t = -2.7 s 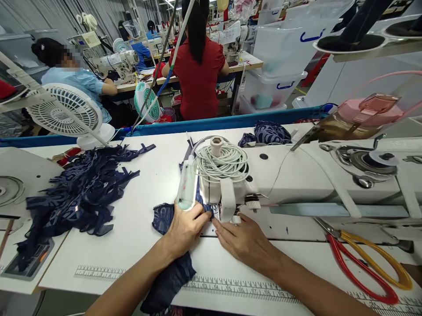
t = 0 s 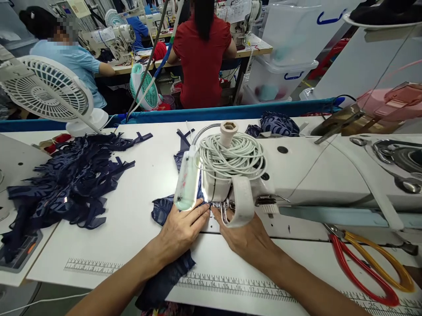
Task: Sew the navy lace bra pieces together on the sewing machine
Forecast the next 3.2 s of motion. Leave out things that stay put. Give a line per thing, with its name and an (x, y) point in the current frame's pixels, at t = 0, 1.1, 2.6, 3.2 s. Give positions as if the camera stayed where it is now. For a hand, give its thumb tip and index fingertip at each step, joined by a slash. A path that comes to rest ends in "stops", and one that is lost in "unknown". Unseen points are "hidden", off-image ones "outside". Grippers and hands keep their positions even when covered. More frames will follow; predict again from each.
navy lace bra: (173, 241) (170, 228) (173, 239) (175, 239)
left hand: (196, 218)/(211, 215) (200, 208)/(208, 202) (177, 238)/(176, 239) (177, 237)/(176, 237)
right hand: (225, 220)/(209, 209) (234, 212)/(232, 221) (186, 239)/(181, 219) (192, 235)/(186, 217)

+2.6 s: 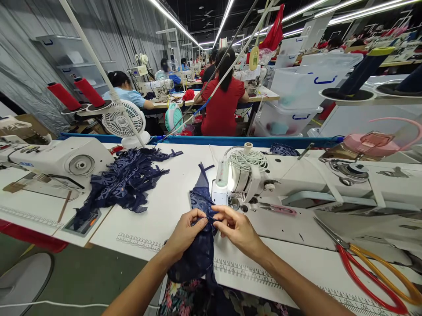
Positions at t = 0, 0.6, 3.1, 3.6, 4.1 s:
navy lace bra: (199, 230) (201, 230) (188, 205) stops
right hand: (215, 222)/(211, 209) (218, 221)/(214, 208) (251, 238)/(249, 244) (250, 238)/(249, 245) (246, 247)/(245, 250)

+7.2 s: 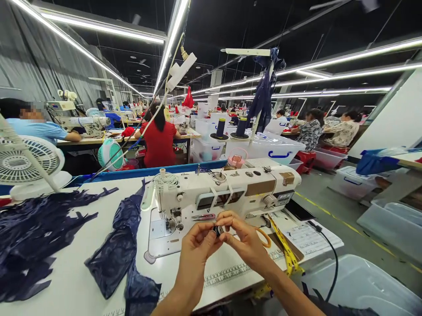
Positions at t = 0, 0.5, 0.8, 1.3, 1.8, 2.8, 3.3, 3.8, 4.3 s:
metal bobbin case: (216, 230) (219, 231) (212, 231) (206, 229) (210, 234) (210, 233) (215, 238) (203, 244) (193, 251)
bobbin of navy thread: (220, 230) (221, 230) (213, 230) (207, 229) hidden hidden hidden hidden hidden
left hand: (216, 228)/(216, 225) (223, 230)/(217, 224) (214, 227)/(211, 224) (211, 231)/(208, 223) (211, 235)/(212, 226) (212, 229)/(208, 224) (219, 235)/(216, 231) (209, 241)/(205, 237) (196, 247)/(193, 245)
right hand: (221, 233)/(217, 226) (224, 231)/(220, 227) (222, 233)/(219, 226) (221, 227)/(218, 226) (214, 233)/(211, 233) (227, 231)/(215, 219) (221, 226)/(223, 233) (256, 224)/(249, 219) (256, 242)/(256, 241)

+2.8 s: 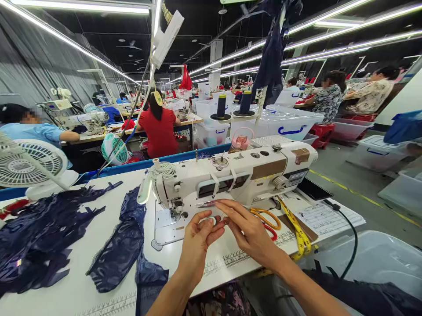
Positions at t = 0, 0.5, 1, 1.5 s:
metal bobbin case: (212, 221) (218, 226) (206, 233) (195, 241)
left hand: (214, 217)/(211, 212) (221, 224)/(219, 219) (211, 230)/(208, 225) (198, 238)/(196, 234)
right hand: (230, 218)/(217, 208) (224, 214)/(227, 221) (263, 209)/(255, 204) (265, 225)/(264, 225)

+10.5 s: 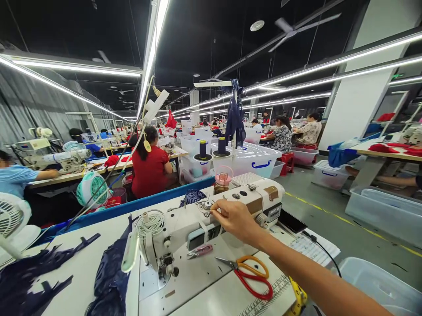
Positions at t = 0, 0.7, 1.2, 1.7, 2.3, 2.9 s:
right hand: (213, 210)/(212, 215) (213, 201)/(214, 207) (217, 201)/(222, 209) (221, 200)/(220, 203) (207, 203)/(206, 210) (220, 208)/(224, 214)

